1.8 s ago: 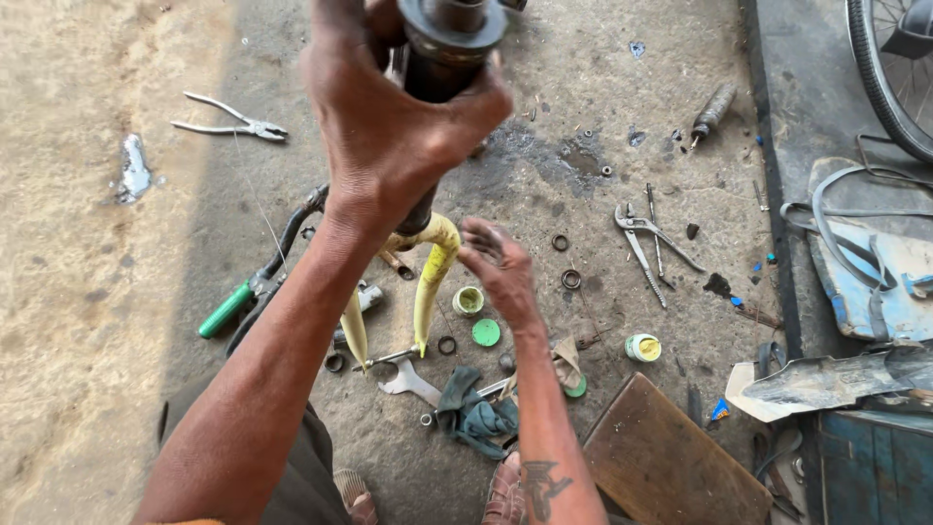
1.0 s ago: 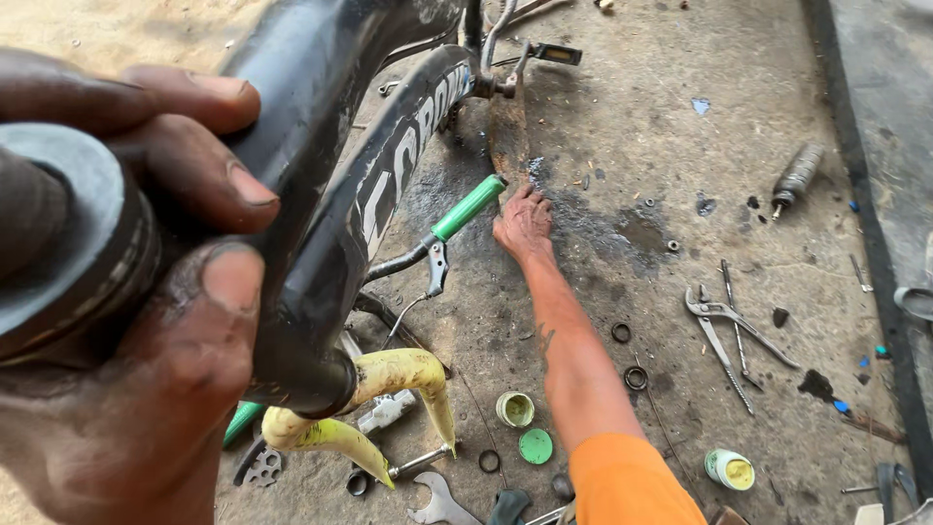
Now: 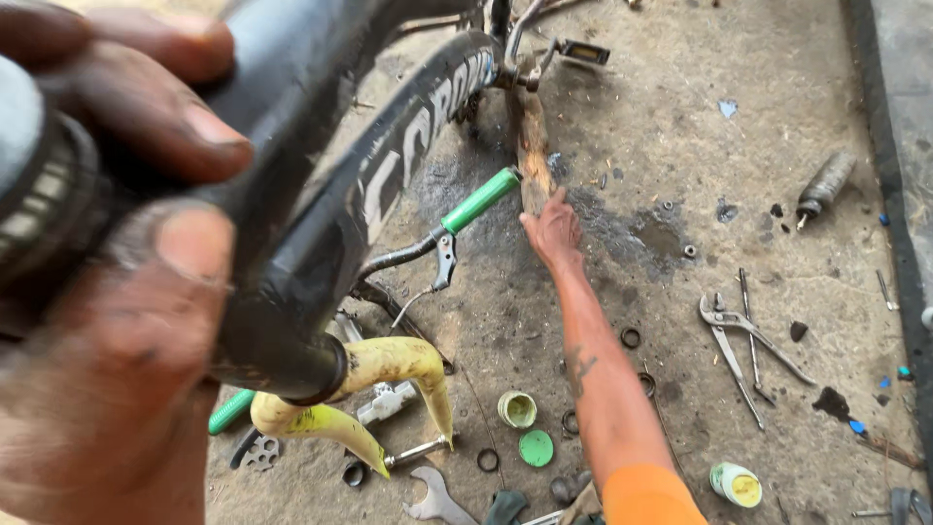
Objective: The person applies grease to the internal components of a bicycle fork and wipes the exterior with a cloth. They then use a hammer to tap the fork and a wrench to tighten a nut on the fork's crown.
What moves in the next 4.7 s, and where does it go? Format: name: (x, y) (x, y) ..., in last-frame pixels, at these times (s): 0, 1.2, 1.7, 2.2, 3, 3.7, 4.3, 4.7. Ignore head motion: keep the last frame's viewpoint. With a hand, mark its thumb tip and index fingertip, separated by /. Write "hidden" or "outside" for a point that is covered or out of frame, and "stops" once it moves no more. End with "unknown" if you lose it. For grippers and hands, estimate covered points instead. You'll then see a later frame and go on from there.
black bicycle frame: (328, 168) (379, 156) hidden hidden (405, 144) stops
yellow bicycle fork: (372, 376) (412, 386) hidden hidden (332, 427) stops
slip-joint pliers: (736, 338) (736, 338) (742, 339) (728, 329) (772, 293) (763, 449) (673, 319) (736, 41)
wooden block: (534, 153) (530, 198) stops
left hand: (218, 246)/(137, 117) (450, 158)/(318, 36) unknown
right hand: (517, 214)/(565, 180) (638, 349)/(655, 332) (708, 361)/(711, 352) (706, 374)/(726, 359) (806, 322)/(820, 314) outside outside/(823, 483) (864, 238)/outside

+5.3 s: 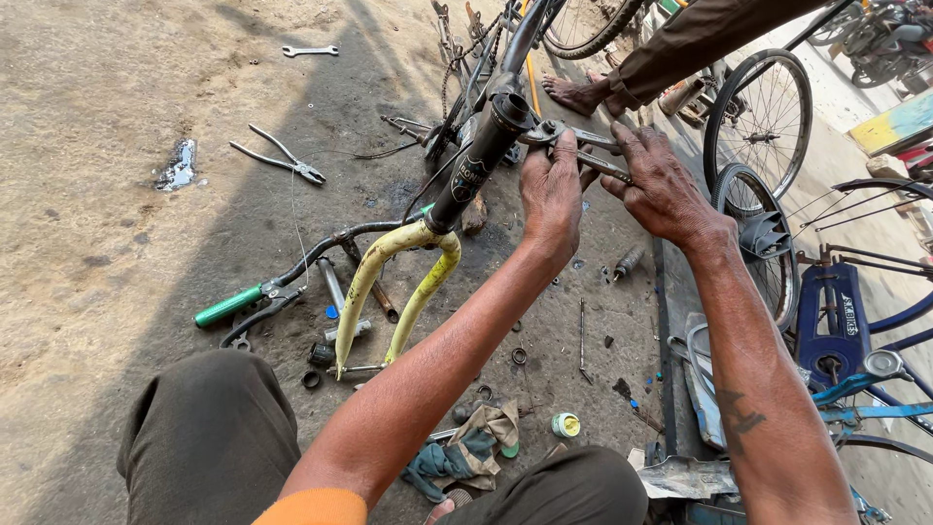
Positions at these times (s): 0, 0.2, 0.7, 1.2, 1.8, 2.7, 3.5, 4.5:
yellow bicycle fork: (408, 248) (408, 248) (408, 248) (436, 273) (435, 272) (436, 274) (437, 274) (446, 286)
slip-joint pliers: (576, 146) (578, 142) (568, 140) (576, 163) (570, 166) (568, 146) (570, 142) (592, 174)
left hand: (566, 134)/(575, 132) (570, 131)/(579, 126) (511, 202)/(482, 179) (439, 257)/(425, 233) (428, 248)/(425, 230) (429, 251)/(428, 231) (428, 253)/(423, 234) (427, 246)/(423, 236)
right hand: (603, 185)/(617, 122) (599, 179)/(616, 114) (592, 177)/(616, 147) (608, 224)/(650, 219) (606, 216)/(638, 215) (589, 185)/(615, 170) (596, 178)/(612, 137) (624, 236)/(660, 232)

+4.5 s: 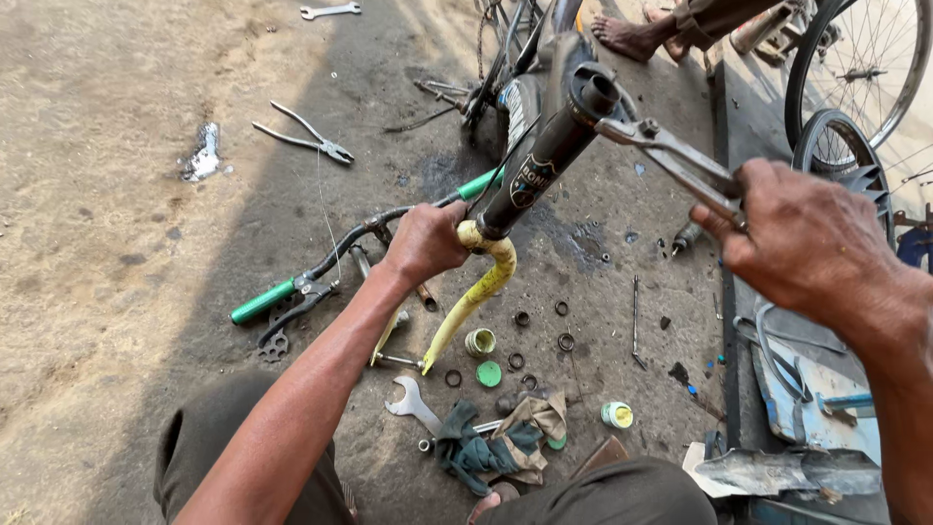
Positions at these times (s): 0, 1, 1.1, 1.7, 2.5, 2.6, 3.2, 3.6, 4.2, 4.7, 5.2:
slip-joint pliers: (663, 149) (644, 123) (659, 151) (658, 117) (656, 119) (657, 116) (658, 125) (652, 112) (661, 103) (664, 138) (644, 114)
right hand: (703, 226)/(750, 220) (687, 171)/(709, 160) (725, 217)/(753, 207) (686, 150)/(700, 131) (685, 158)/(705, 136) (688, 143)/(699, 129) (688, 167)/(712, 145) (696, 144)/(710, 126) (697, 128)/(715, 104) (718, 197)/(754, 179) (691, 141)/(698, 133)

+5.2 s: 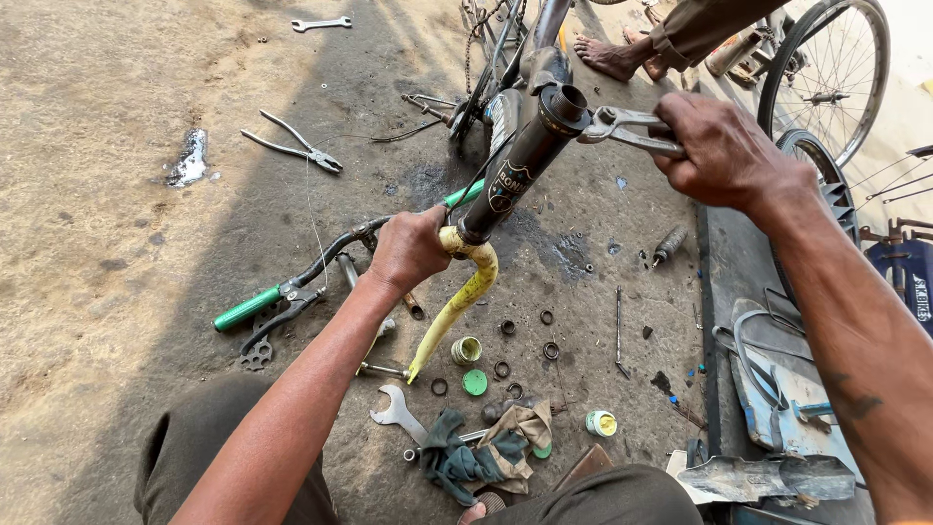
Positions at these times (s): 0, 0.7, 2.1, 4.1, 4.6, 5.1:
black bicycle frame: (532, 131) (532, 131) (560, 139) (509, 176) (489, 167) (494, 162)
slip-joint pliers: (624, 127) (630, 123) (699, 162) hidden hidden (640, 214)
left hand: (447, 241)/(438, 230) (448, 240)/(438, 231) (462, 243)/(453, 237) (455, 232)/(440, 221) (443, 235)/(430, 216) (451, 239)/(436, 195)
right hand: (668, 153)/(675, 146) (667, 145)/(669, 118) (713, 209)/(744, 203) (691, 192)/(695, 212) unknown

